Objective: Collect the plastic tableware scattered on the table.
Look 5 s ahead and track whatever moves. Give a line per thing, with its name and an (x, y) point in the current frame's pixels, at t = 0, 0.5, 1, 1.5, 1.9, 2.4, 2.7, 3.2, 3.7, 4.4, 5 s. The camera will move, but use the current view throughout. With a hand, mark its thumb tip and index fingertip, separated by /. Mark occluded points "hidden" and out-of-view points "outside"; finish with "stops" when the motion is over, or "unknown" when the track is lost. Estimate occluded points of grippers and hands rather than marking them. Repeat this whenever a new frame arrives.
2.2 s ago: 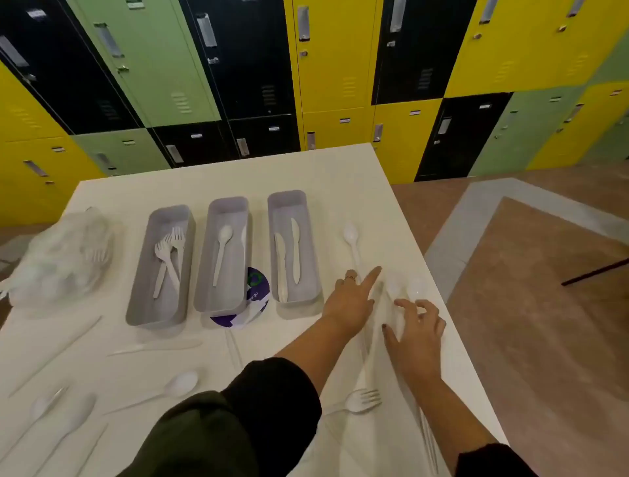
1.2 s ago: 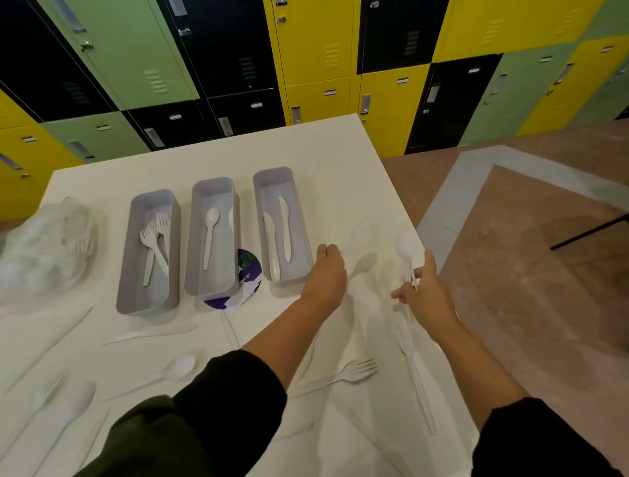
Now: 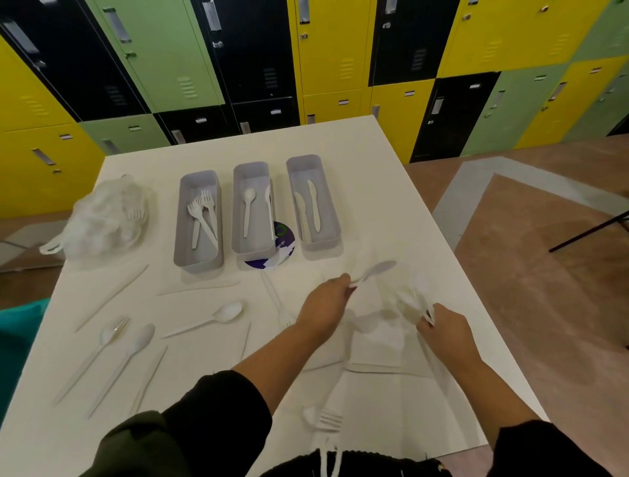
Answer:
white plastic knife: (385, 370) (385, 370) (385, 370) (385, 370) (385, 370) (401, 358) hidden hidden hidden hidden hidden
white plastic knife: (387, 255) (387, 255) (337, 314) hidden hidden hidden hidden hidden hidden hidden hidden
white plastic knife: (316, 318) (316, 318) (307, 341) hidden hidden hidden hidden hidden hidden hidden hidden
white plastic fork: (322, 365) (322, 365) (322, 365) (322, 365) (322, 365) (322, 365) (322, 365) (322, 365) (322, 365) (322, 365) (274, 360)
bunch of white plastic cutlery: (369, 274) (297, 265) (316, 275) (334, 290) (368, 295) (402, 354) (398, 332) (306, 263) (302, 295) (265, 253) (231, 307)
bunch of white plastic cutlery: (420, 304) (329, 286) (332, 289) (362, 284) (419, 276) (449, 268) (426, 261) (384, 270) (382, 267) (346, 284) (285, 351)
left hand: (351, 282)/(345, 291) (290, 283)/(282, 296) (316, 302)/(303, 295) (324, 301)/(315, 298) (354, 303)/(349, 301) (384, 365)/(377, 349) (370, 343)/(370, 330) (288, 280)/(282, 273) (280, 301)/(281, 290) (242, 269)/(244, 265) (217, 324)/(209, 317)
right hand: (422, 320)/(431, 328) (356, 287)/(336, 285) (352, 287)/(347, 287) (382, 289)/(380, 281) (421, 291)/(429, 297) (442, 281)/(446, 289) (422, 276)/(430, 287) (376, 289)/(395, 280) (382, 288)/(392, 286) (347, 296)/(352, 298) (298, 360)/(305, 349)

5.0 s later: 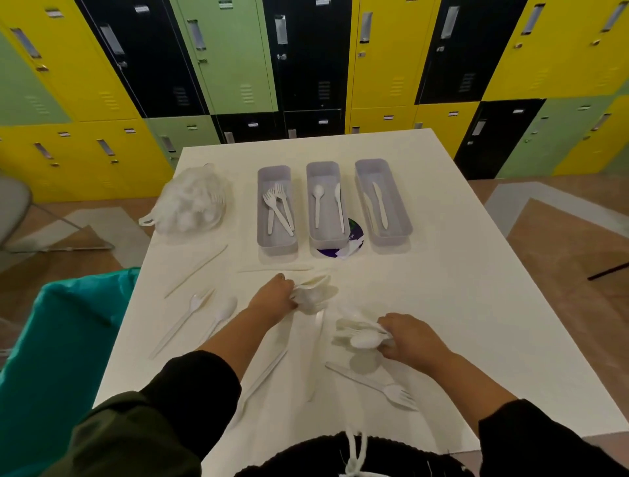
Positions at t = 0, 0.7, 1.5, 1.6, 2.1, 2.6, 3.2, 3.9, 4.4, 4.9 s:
white plastic knife: (237, 349) (237, 349) (237, 349) (237, 349) (237, 349) (237, 349) (237, 349) (237, 349) (211, 390) hidden
white plastic spoon: (258, 384) (258, 384) (258, 384) (258, 384) (258, 384) (258, 384) (258, 384) (258, 384) (226, 411) hidden
white plastic fork: (375, 386) (388, 396) hidden hidden hidden hidden hidden hidden hidden hidden
bunch of white plastic cutlery: (310, 288) (327, 296) (332, 297) (332, 297) (333, 305) (329, 271) (293, 269) (269, 255) (230, 316) (240, 333)
bunch of white plastic cutlery: (362, 333) (350, 358) (374, 324) (371, 324) (381, 303) (388, 286) (373, 277) (312, 300) (253, 385) (269, 382)
left hand: (297, 302)/(288, 296) (328, 322)/(304, 312) (321, 330)/(313, 320) (320, 328)/(313, 317) (318, 333)/(313, 332) (293, 286)/(299, 272) (266, 271)/(270, 257) (249, 275)/(243, 271) (235, 349)/(215, 345) (227, 354)/(220, 345)
right hand: (376, 343)/(380, 334) (372, 382)/(371, 366) (390, 333)/(382, 317) (384, 336)/(374, 310) (390, 318)/(391, 290) (388, 304)/(395, 290) (368, 290)/(373, 298) (316, 318)/(315, 323) (270, 377)/(246, 371) (282, 378)/(278, 361)

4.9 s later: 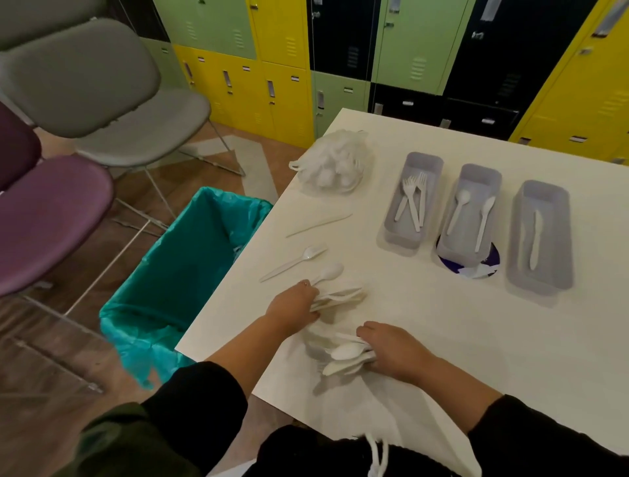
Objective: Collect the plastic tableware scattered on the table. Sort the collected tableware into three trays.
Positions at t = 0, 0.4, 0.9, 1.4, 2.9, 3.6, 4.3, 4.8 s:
white plastic fork: (295, 263) (306, 251) hidden hidden hidden hidden hidden hidden
white plastic spoon: (322, 278) (322, 278) (322, 278) (305, 287) (433, 255) hidden hidden hidden
bunch of white plastic cutlery: (336, 298) (316, 240) (309, 250) (305, 215) (388, 178) (443, 174) (479, 185) (475, 174)
bunch of white plastic cutlery: (346, 354) (359, 313) (341, 271) (328, 255) (456, 232) (490, 202) (542, 211) (548, 207)
left hand: (319, 310)/(315, 299) (306, 258)/(295, 250) (297, 262)/(288, 261) (294, 230)/(290, 229) (383, 199)/(374, 203) (453, 201)/(444, 197) (492, 210)/(487, 213) (501, 199)/(487, 194)
right hand: (360, 358)/(361, 341) (368, 332)/(373, 330) (312, 281)/(336, 288) (312, 271)/(338, 261) (437, 249)/(435, 252) (462, 210)/(465, 213) (517, 219)/(517, 221) (514, 221)/(517, 222)

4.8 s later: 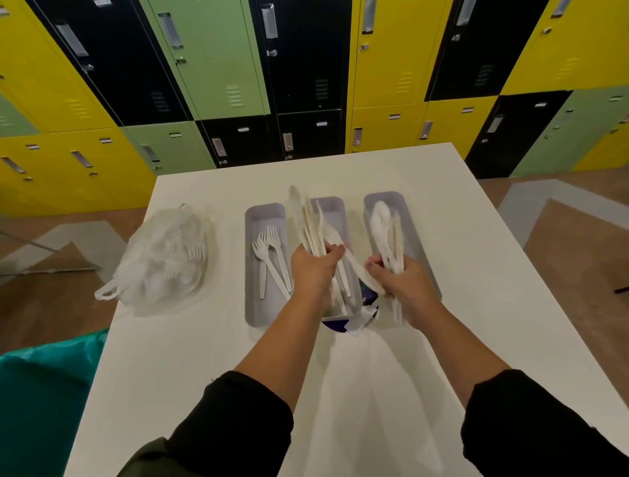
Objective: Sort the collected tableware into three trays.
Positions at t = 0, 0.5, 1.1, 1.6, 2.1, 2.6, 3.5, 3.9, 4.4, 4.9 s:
bunch of white plastic cutlery: (310, 231) (296, 216) (363, 249) (352, 254) (323, 253) (271, 248) (293, 260) (324, 254) (349, 252) (329, 247)
bunch of white plastic cutlery: (388, 241) (399, 243) (406, 243) (398, 227) (357, 244) (321, 251) (329, 237) (396, 227) (377, 218) (387, 239)
left hand: (346, 246)/(331, 248) (318, 241)/(299, 230) (380, 280)/(369, 280) (355, 266)/(364, 269) (338, 267)/(339, 264) (286, 265)/(288, 264) (308, 270)/(312, 260) (341, 272)/(345, 270) (367, 267)/(369, 267) (347, 259)/(354, 264)
right hand: (366, 266)/(369, 265) (380, 268)/(382, 269) (387, 258)/(390, 264) (378, 246)/(381, 247) (338, 263)/(341, 263) (305, 274)/(306, 273) (312, 252)/(314, 253) (379, 242)/(381, 243) (380, 243)/(377, 225) (394, 257)/(393, 250)

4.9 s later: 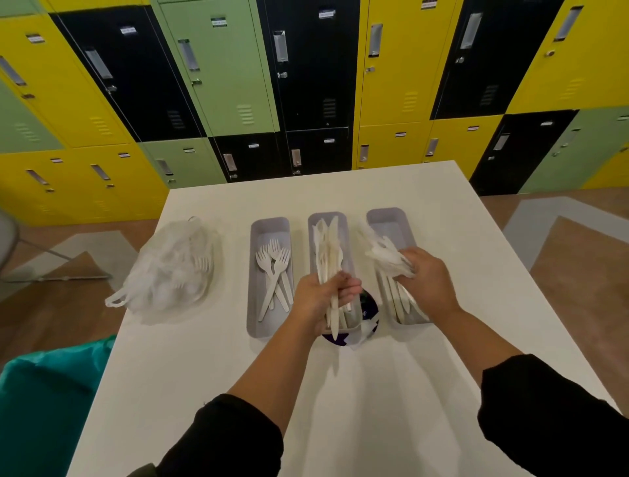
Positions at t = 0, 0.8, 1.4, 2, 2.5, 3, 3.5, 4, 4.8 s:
bunch of white plastic cutlery: (329, 261) (355, 268) (360, 274) (363, 267) (353, 259) (355, 259) (342, 257) (310, 250) (295, 253)
bunch of white plastic cutlery: (386, 254) (386, 249) (415, 239) (395, 248) (405, 246) (388, 252) (409, 238) (398, 235) (326, 251)
left hand: (346, 272)/(354, 278) (370, 277)/(380, 280) (370, 278)/(381, 291) (369, 272)/(385, 278) (379, 278)/(380, 280) (378, 285)/(376, 287) (364, 280)/(361, 278) (332, 275)/(324, 273) (297, 272)/(314, 286)
right hand: (394, 272)/(393, 265) (364, 270)/(369, 272) (396, 261)/(405, 265) (371, 265)/(376, 270) (378, 264)/(387, 264) (373, 273)/(378, 277) (398, 259)/(402, 265) (388, 253)/(384, 258) (304, 272)/(305, 270)

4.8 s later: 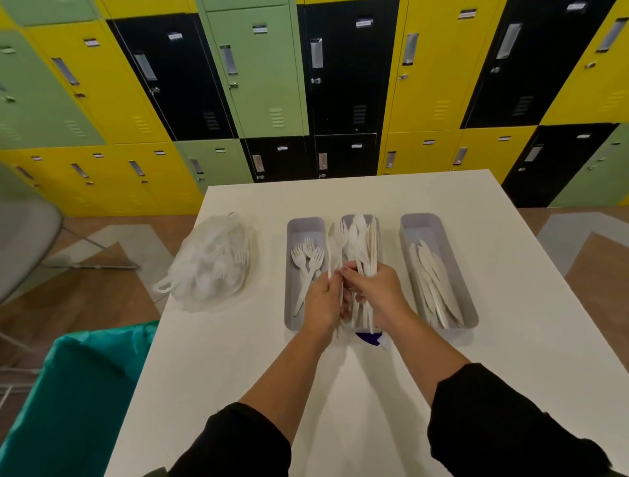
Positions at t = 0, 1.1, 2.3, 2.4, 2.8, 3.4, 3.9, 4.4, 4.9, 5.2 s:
bunch of white plastic cutlery: (335, 251) (282, 250) hidden hidden hidden hidden hidden hidden hidden hidden
bunch of white plastic cutlery: (365, 251) (332, 247) (392, 256) (390, 254) (382, 269) (394, 272) (403, 268) (391, 269) (378, 266) (368, 267)
left hand: (336, 269)/(353, 284) (279, 270)/(298, 272) (318, 300)/(302, 278) (315, 303)/(299, 278) (375, 253)/(377, 272) (359, 238)/(365, 237) (360, 231)/(347, 232) (371, 263)/(377, 274) (357, 259)/(369, 272) (351, 262)/(361, 269)
right hand: (342, 269)/(343, 268) (309, 257)/(317, 259) (380, 273)/(373, 265) (377, 272)/(368, 265) (370, 269)/(362, 283) (375, 274)/(363, 280) (391, 273)/(379, 264) (379, 269)/(364, 271) (362, 272)/(359, 267) (355, 271)/(352, 270)

